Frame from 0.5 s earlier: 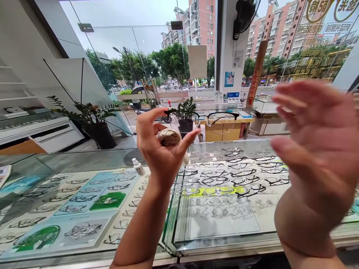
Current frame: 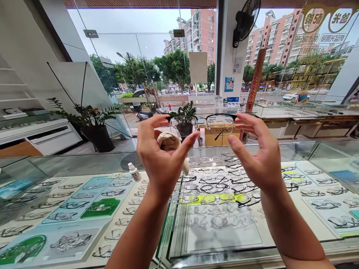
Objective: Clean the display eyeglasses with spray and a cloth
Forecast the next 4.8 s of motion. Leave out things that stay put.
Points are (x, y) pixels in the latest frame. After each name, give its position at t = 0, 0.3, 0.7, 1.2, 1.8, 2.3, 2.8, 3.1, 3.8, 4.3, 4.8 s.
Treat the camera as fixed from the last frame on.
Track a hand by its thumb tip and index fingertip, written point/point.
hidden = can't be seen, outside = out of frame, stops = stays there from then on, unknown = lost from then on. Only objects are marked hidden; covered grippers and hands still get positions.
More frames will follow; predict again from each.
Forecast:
beige cleaning cloth: (169, 142) (171, 141) (173, 140) (175, 142) (180, 156) (179, 156) (174, 141) (174, 141) (179, 143) (181, 143) (178, 141)
black half-rim eyeglasses: (202, 123) (203, 124) (205, 124) (210, 121) (211, 121) (211, 120) (210, 121) (210, 121) (210, 121) (209, 121) (207, 121)
left hand: (200, 133)/(173, 119) (200, 133)/(175, 120) (201, 134)/(178, 119) (200, 133)/(185, 117) (170, 124)/(177, 132) (174, 125)/(180, 144) (200, 132)/(181, 114) (199, 132)/(182, 114) (201, 132)/(185, 116) (203, 132)/(187, 118) (201, 131)/(180, 116)
right hand: (230, 139)/(235, 116) (225, 139)/(232, 119) (226, 136)/(230, 119) (230, 134)/(235, 118) (231, 132)/(237, 118) (231, 133)/(237, 119) stops

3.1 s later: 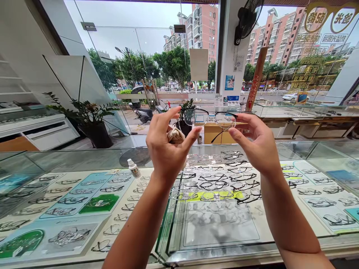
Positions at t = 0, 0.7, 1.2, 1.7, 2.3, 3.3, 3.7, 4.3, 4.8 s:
beige cleaning cloth: (175, 137) (180, 139) (182, 139) (179, 136) (179, 138) (180, 139) (182, 139) (183, 142) (186, 147)
left hand: (201, 128)/(184, 109) (202, 128)/(186, 112) (205, 128)/(188, 114) (203, 127)/(181, 111) (202, 131)/(180, 112) (204, 133)/(183, 114) (206, 133)/(185, 115) (209, 134)/(184, 119) (205, 130)/(185, 117)
right hand: (229, 130)/(234, 117) (230, 129)/(237, 112) (230, 130)/(237, 112) (230, 130)/(235, 108) (244, 120)/(239, 115) (243, 118)/(241, 118) (243, 118)/(242, 117) (241, 119)/(240, 119) (244, 119)/(243, 117)

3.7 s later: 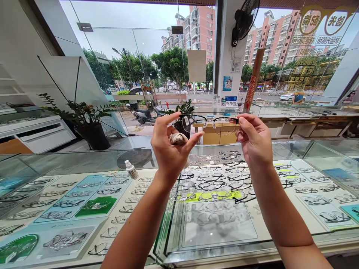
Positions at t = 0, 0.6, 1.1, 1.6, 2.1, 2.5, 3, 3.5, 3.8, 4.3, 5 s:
beige cleaning cloth: (178, 140) (179, 142) (182, 148) (191, 171) (195, 177) (199, 181) (200, 177) (206, 182) (205, 183) (202, 178) (220, 164)
black half-rim eyeglasses: (210, 122) (210, 123) (208, 123) (210, 121) (219, 127) (253, 125) (289, 189) (287, 193) (281, 188) (286, 192) (286, 192)
left hand: (202, 134)/(181, 116) (204, 134)/(180, 120) (201, 131)/(181, 118) (200, 127)/(204, 133) (210, 133)/(210, 145) (222, 137)/(222, 145) (224, 145)/(208, 151) (219, 145)/(197, 160) (222, 144)/(199, 162) (226, 146)/(204, 163) (217, 140)/(219, 142)
right hand: (238, 118)/(238, 118) (236, 119)/(236, 120) (239, 120)/(238, 118) (246, 119)/(241, 143) (218, 141)/(217, 139) (243, 139)/(240, 139) (288, 182)/(285, 184) (290, 197)/(285, 198) (285, 192)/(280, 193) (280, 191)/(275, 193) (232, 151)/(222, 150)

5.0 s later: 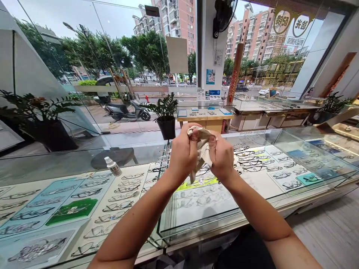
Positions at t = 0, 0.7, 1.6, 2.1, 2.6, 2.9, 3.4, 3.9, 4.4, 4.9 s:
beige cleaning cloth: (201, 149) (202, 158) (200, 156) (199, 156) (196, 157) (183, 154) (163, 152) (167, 156) (170, 152) (171, 154)
black-framed eyeglasses: hidden hidden (249, 158) (248, 158) (248, 157) (240, 143) (187, 127) (184, 128) (182, 127) (186, 129)
left hand: (197, 128)/(200, 131) (209, 137)/(203, 148) (202, 137)/(195, 148) (202, 138)/(194, 148) (203, 139)/(193, 149) (191, 130)/(179, 143) (176, 119)/(170, 137) (179, 126)/(180, 126) (183, 126)/(178, 123) (185, 128)/(181, 125)
right hand: (211, 137)/(203, 138) (210, 131)/(208, 147) (251, 159)/(249, 161) (249, 157)/(248, 159) (252, 158)/(251, 159) (240, 144)/(237, 144) (193, 132)/(186, 130) (188, 134)/(181, 131) (185, 130)/(188, 131) (186, 130)/(189, 133)

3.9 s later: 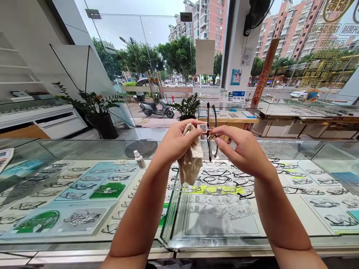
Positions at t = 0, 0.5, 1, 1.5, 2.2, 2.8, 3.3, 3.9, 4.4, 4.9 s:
beige cleaning cloth: (191, 161) (194, 157) (195, 160) (188, 147) (198, 168) (158, 167) (155, 175) (152, 168) (191, 167) (196, 177)
black-framed eyeglasses: (211, 132) (210, 131) (214, 133) (216, 138) (234, 117) (243, 113) (228, 120) (232, 120) (233, 144) (220, 152)
small white spray bottle: (140, 160) (140, 160) (140, 160) (140, 160) (140, 160) (139, 158) (138, 157) (134, 157) (183, 139) (191, 151)
left hand: (207, 130)/(206, 128) (212, 130)/(205, 125) (213, 132)/(208, 128) (192, 123)/(197, 120) (219, 141)/(223, 134) (144, 138)/(132, 133) (147, 151)/(144, 153) (144, 150)/(139, 151) (192, 140)/(189, 141) (200, 155)/(199, 154)
right hand: (216, 140)/(208, 135) (215, 136)/(217, 136) (215, 136)/(217, 138) (219, 139)/(221, 144) (237, 119)/(235, 124) (246, 114)/(240, 120) (232, 120)/(232, 123) (236, 121)/(236, 124) (232, 144)/(233, 146) (219, 151)/(220, 154)

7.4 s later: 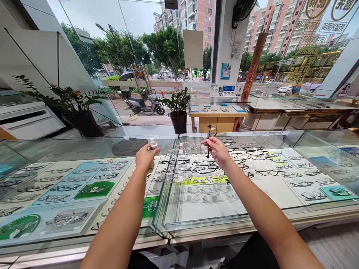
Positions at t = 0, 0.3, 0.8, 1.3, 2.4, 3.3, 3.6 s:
beige cleaning cloth: (151, 164) (150, 164) (152, 151) (191, 157) (196, 167) (197, 162) (194, 167)
black-framed eyeglasses: (208, 141) (208, 141) (211, 139) (208, 140) (204, 139) (202, 141) (201, 142)
left hand: (159, 148)/(155, 146) (159, 144)/(153, 148) (140, 135)/(134, 132) (192, 141)/(188, 144) (204, 152)/(202, 156) (207, 155)/(206, 148) (201, 148)/(202, 147)
right hand: (206, 140)/(208, 143) (207, 139)/(209, 142) (210, 137)/(211, 139) (209, 139)/(210, 141) (203, 141)/(205, 144) (202, 142)/(203, 146) (200, 145)/(200, 147)

